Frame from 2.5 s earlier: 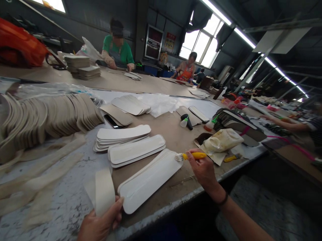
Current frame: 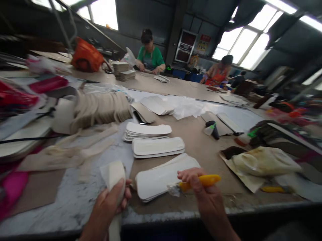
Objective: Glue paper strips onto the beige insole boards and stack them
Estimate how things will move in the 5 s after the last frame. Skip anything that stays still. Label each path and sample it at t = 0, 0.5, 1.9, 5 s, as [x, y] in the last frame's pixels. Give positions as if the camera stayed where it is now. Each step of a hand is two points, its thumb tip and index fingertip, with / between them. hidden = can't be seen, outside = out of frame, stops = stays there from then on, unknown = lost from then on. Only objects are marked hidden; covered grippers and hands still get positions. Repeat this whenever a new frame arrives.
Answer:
yellow-handled glue brush: [196, 182] [149, 174] [152, 173] [203, 167]
bunch of paper strips: [116, 184] [115, 196] [121, 183] [122, 180]
single paper strip: hidden [131, 172] [171, 184] [164, 180]
left hand: [128, 179]/[129, 184] [135, 191]/[136, 198] [137, 183]/[135, 187] [138, 184]/[130, 198]
right hand: [189, 177]/[181, 184] [127, 178]/[137, 182] [149, 187]/[155, 187] [197, 166]/[197, 171]

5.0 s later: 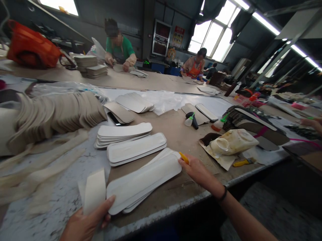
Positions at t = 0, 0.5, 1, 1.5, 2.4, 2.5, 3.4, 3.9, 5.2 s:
yellow-handled glue brush: [185, 159] [187, 159] [181, 154] [179, 148] [156, 170] [153, 172] [158, 174] [182, 164] [150, 182]
bunch of paper strips: [95, 194] [74, 206] [77, 190] [84, 171] [97, 187] [98, 187] [98, 192] [100, 190] [95, 194]
insole board: [144, 182] [145, 180] [137, 172] [136, 164] [133, 149] stops
single paper strip: [146, 181] [145, 180] [137, 172] [136, 164] [133, 149] stops
left hand: [116, 193]/[108, 212] [100, 199]/[96, 208] [98, 183]/[95, 196] [105, 167]/[95, 187] [120, 190]/[116, 190] [121, 190]/[116, 192] [121, 194]/[115, 205] [123, 193]/[112, 212] [118, 195]/[112, 208]
right hand: [179, 159]/[180, 163] [173, 161]/[181, 168] [173, 149]/[177, 161] [165, 142]/[173, 151] [163, 151]/[157, 164] [155, 157]/[156, 166] [152, 168]/[158, 171] [175, 165]/[174, 167] [146, 177]/[149, 182]

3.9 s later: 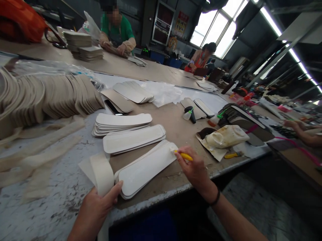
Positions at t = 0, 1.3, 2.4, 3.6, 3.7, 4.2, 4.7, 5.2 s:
yellow-handled glue brush: [183, 155] [153, 170] [176, 171] [189, 159] [194, 155] [134, 164] [130, 165] [175, 155]
bunch of paper strips: [102, 176] [96, 180] hidden [88, 200] [92, 194] [93, 182] [96, 174] [98, 173]
single paper strip: hidden hidden hidden [176, 169] [189, 180] [151, 175] [151, 175] [144, 167]
right hand: [176, 155]/[175, 157] [149, 165]/[151, 169] [174, 165]/[169, 173] [174, 154]/[175, 154] [175, 160]/[178, 164] [130, 174]/[142, 174] [126, 174]/[133, 174] [172, 156]/[174, 158]

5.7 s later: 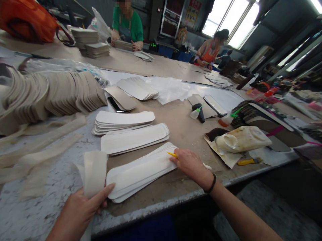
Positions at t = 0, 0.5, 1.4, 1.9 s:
yellow-handled glue brush: [174, 155] [172, 155] [185, 158] [191, 162]
bunch of paper strips: [94, 175] [98, 173] [74, 189] [75, 187]
insole board: [141, 173] [141, 173] [135, 177] [136, 181]
single paper strip: [142, 173] [142, 173] [138, 175] [138, 179]
left hand: [115, 183]/[103, 202] [118, 182]/[108, 197] [100, 191]/[89, 201] [98, 192]/[95, 198]
right hand: [172, 157]/[175, 158] [172, 157]/[176, 158] [179, 157]/[177, 156] [176, 159]/[181, 167]

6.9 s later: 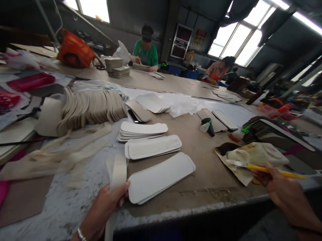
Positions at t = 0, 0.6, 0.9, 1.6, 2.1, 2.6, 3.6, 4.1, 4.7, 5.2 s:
yellow-handled glue brush: [264, 170] [166, 177] [171, 174] [174, 191] [178, 185] [202, 169] [141, 176] [156, 174] [169, 172] [150, 172]
bunch of paper strips: [118, 174] [117, 176] [117, 176] [117, 176] [117, 178] [117, 178] [105, 197] [102, 195] [100, 193] [113, 184]
single paper strip: hidden hidden hidden hidden hidden hidden [125, 174] [148, 181] [171, 188] [162, 185]
left hand: [133, 180]/[124, 197] [131, 182]/[126, 196] [131, 182]/[126, 197] [133, 182]/[126, 200] [132, 183]/[125, 201] [131, 183]/[126, 199] [126, 187]/[129, 189] unknown
right hand: [257, 161]/[261, 166] [161, 171]/[164, 174] [166, 170]/[168, 173] [170, 189]/[166, 189] [176, 184]/[171, 183] [196, 166]/[196, 166] [114, 183]/[127, 186] unknown

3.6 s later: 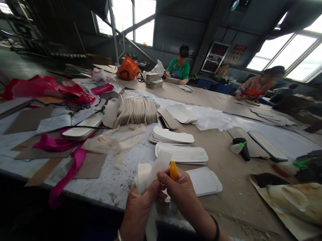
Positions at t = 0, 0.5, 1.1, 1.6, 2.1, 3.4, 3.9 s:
yellow-handled glue brush: [174, 173] [184, 177] [195, 180] [174, 176] [170, 178] [202, 173] [204, 172]
bunch of paper strips: [144, 181] [140, 179] [137, 178] [145, 174] [148, 172] hidden hidden
single paper strip: [160, 167] [176, 181] [196, 196] [185, 191] [183, 194] [173, 185] [174, 184]

